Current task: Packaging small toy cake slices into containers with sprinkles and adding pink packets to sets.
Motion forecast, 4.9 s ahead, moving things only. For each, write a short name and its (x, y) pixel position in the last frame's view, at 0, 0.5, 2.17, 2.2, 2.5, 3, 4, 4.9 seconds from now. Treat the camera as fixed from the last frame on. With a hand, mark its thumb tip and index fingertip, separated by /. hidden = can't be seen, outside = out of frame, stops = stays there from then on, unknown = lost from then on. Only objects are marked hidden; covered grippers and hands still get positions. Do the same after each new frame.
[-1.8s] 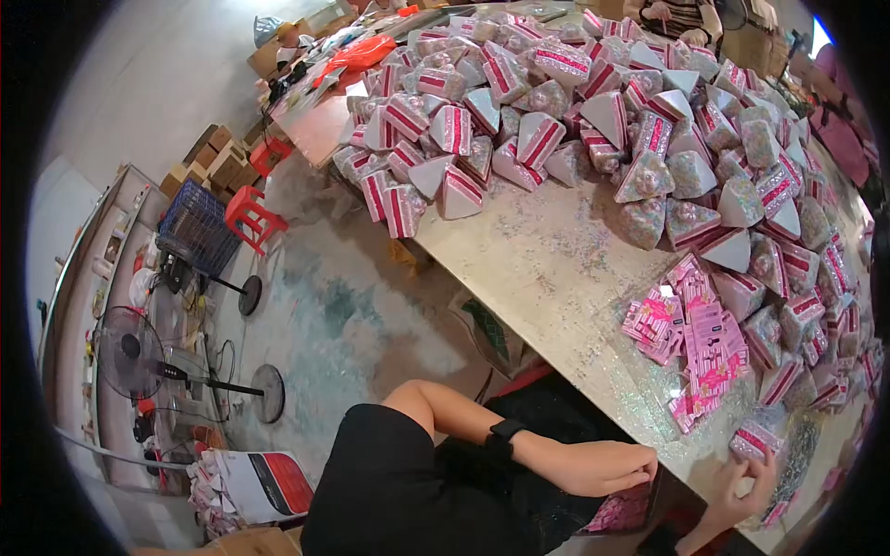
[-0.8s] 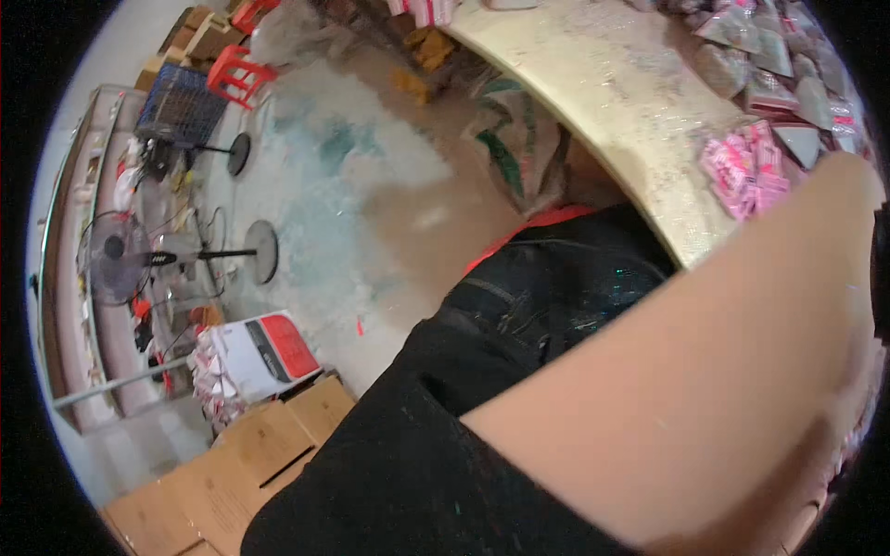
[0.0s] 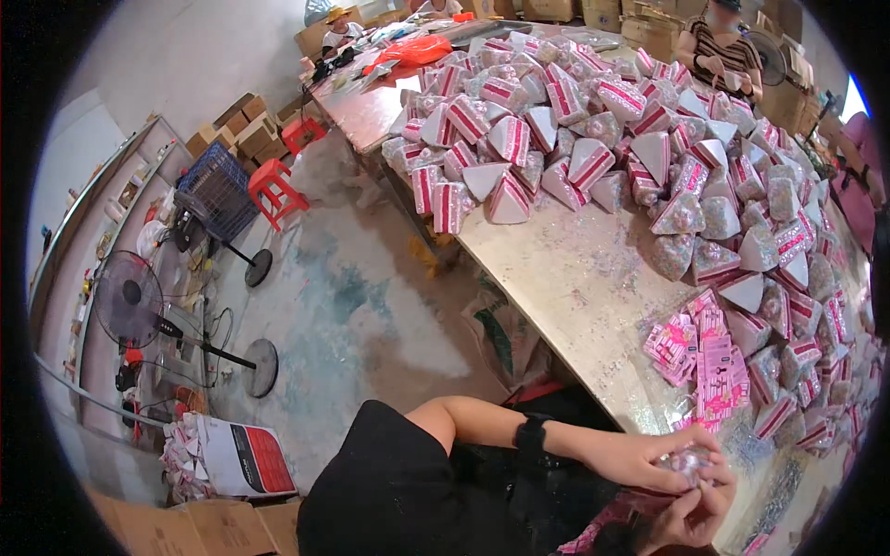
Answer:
toy cake slice with sprinkles: (687, 464) (667, 409) (647, 393) (646, 392) (644, 395) (642, 400) hidden hidden
pink printed card tag: hidden (682, 490) hidden hidden (670, 489) (645, 480) hidden hidden
left hand: (679, 490)/(718, 449) (654, 435)/(699, 385) (642, 421)/(686, 394) (641, 419)/(684, 391) (637, 424)/(681, 407) (636, 425)/(677, 415) (630, 381)/(626, 369) (622, 398)/(658, 384)
right hand: (703, 485)/(711, 476) (681, 458)/(693, 458) (654, 435)/(677, 425) (653, 435)/(678, 423) (641, 455)/(663, 437) (648, 434)/(650, 442) (797, 486)/(814, 472) (668, 512)/(674, 501)

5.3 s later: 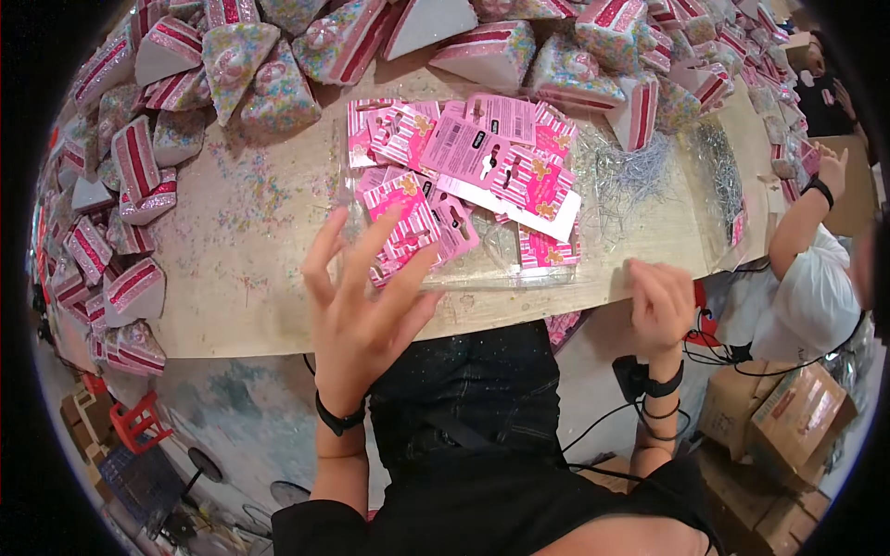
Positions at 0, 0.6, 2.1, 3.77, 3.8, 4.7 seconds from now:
pink printed card tag: (400, 215) (396, 217) (366, 283) hidden hidden hidden
left hand: (416, 294)/(427, 256) (417, 287)/(399, 244) (361, 301)/(336, 296) (445, 372)/(409, 385) (465, 375)/(433, 380) (532, 358)/(522, 311)
right hand: (639, 273)/(640, 266) (614, 282)/(630, 233) (668, 213)/(674, 196) (672, 189)/(681, 185) (672, 190)/(682, 185) (554, 343)/(566, 344)

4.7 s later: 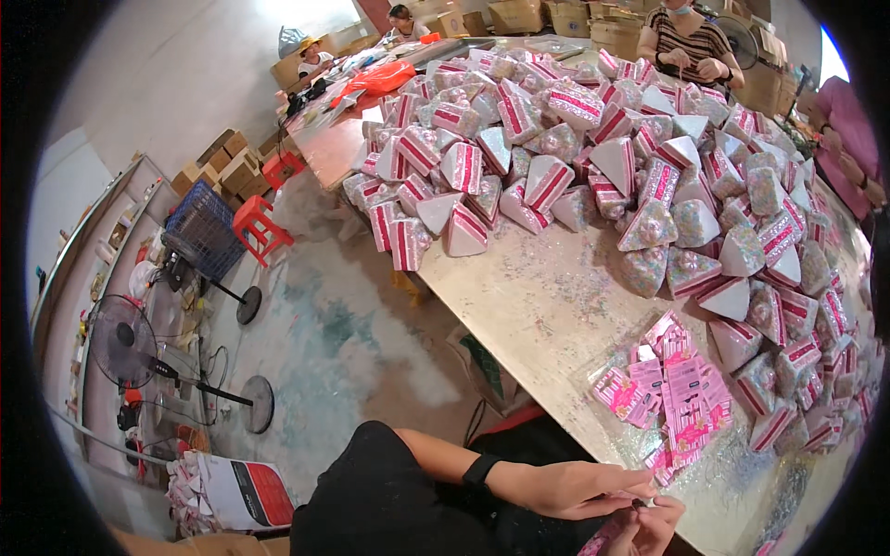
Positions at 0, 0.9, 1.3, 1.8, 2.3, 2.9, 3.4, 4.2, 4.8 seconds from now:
left hand: (616, 508)/(654, 469) (600, 526)/(627, 519) (610, 512)/(617, 506) (601, 505)/(615, 500) (568, 525)/(570, 516) (544, 497)/(559, 480) (561, 479)/(556, 482) (539, 288)/(531, 247) (481, 253)/(446, 204)
right hand: (633, 511)/(641, 514) (620, 520)/(630, 525) (623, 521)/(636, 515) (613, 516)/(617, 504) (566, 533)/(569, 532) (567, 498)/(579, 487) (563, 490)/(575, 486) (617, 510)/(630, 511) (621, 508)/(636, 507)

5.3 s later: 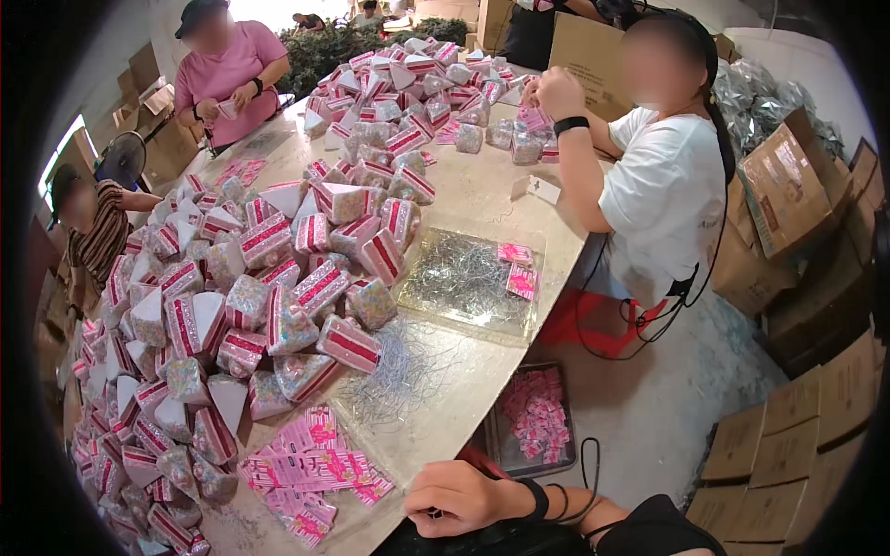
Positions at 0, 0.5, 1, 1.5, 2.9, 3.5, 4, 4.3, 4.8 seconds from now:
toy cake slice with sprinkles: hidden hidden outside (384, 535) (386, 529) (383, 539) outside (341, 554) (341, 540)
pink printed card tag: hidden (444, 515) (448, 543) (442, 536) (428, 531) (435, 535) outside hidden hidden
left hand: outside outside outside (416, 539)/(374, 553) (414, 541)/(403, 546) (415, 545)/(407, 553) (390, 550)/outside (373, 548)/outside (370, 539)/(346, 552)
right hand: (412, 509)/(410, 505) (409, 514)/(407, 508) (419, 545)/(415, 543) (414, 536)/(407, 538) (425, 521)/(417, 514) (413, 533)/(410, 530) outside/(383, 547) outside (359, 540)/(339, 530)

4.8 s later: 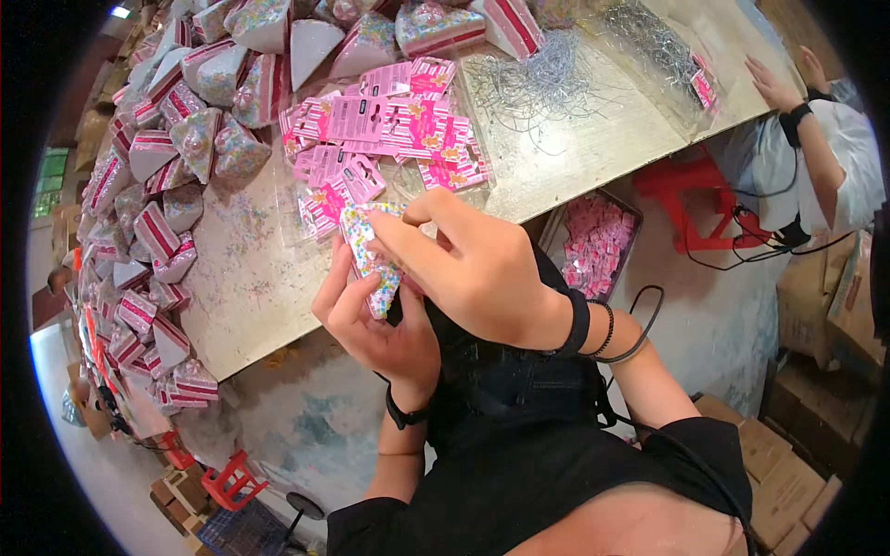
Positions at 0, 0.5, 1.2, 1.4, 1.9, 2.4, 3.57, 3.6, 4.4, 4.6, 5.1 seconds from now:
toy cake slice with sprinkles: (371, 253) (446, 246) (663, 4) outside outside stops
left hand: (406, 267)/(371, 270) (407, 285)/(352, 281) (324, 259)/(289, 242) (339, 259)/(324, 244) (349, 259)/(345, 246) (350, 257)/(346, 247) (353, 260)/(347, 248) (353, 260)/(347, 248) (319, 272)/(304, 266) (199, 325)/(170, 333) (209, 340)/(177, 355)
right hand: (402, 254)/(385, 226) (498, 215)/(498, 189) outside outside (653, 66)/(652, 46) (653, 49)/(654, 43) (596, 76)/(586, 65) (588, 79)/(579, 68) (536, 139)/(524, 123) stops

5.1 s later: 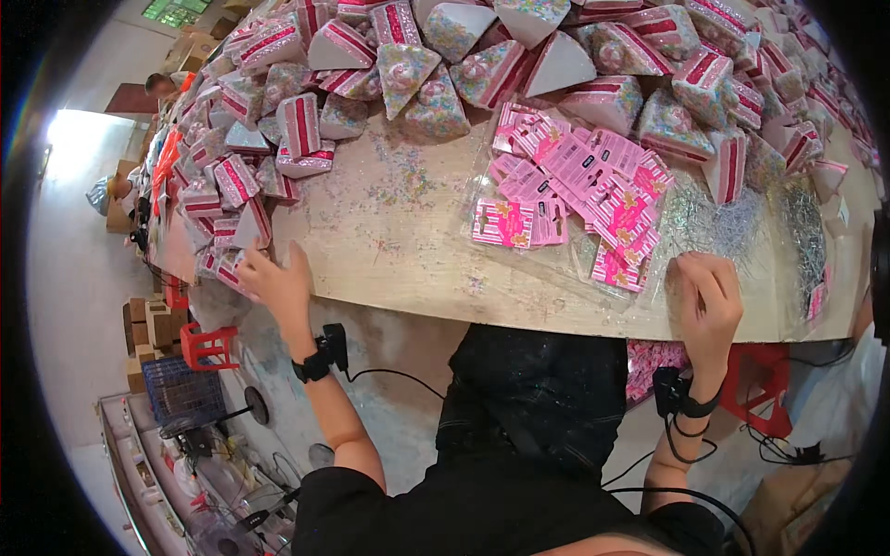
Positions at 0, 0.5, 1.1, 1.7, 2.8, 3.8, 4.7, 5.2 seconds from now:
toy cake slice with sprinkles: (250, 275) (272, 271) (429, 261) (441, 258) (438, 261) (440, 248) (449, 251) (441, 254)
pink printed card tag: (548, 222) (548, 222) (548, 222) (548, 222) (554, 228) (547, 228) (678, 232) (665, 325)
left hand: (292, 245)/(251, 237) (289, 261)/(248, 258) (438, 271)/(392, 231) (469, 272)/(410, 235) (467, 275)/(412, 236) (451, 270)/(405, 232) (437, 262)/(415, 237) (522, 372)/(508, 347)
right hand: (688, 275)/(687, 259) (689, 274)/(688, 256) (704, 272)/(712, 256) (617, 228)/(611, 205) (598, 238)/(593, 221) (584, 222)/(566, 210) (726, 160)/(720, 117) (736, 256)/(733, 232)

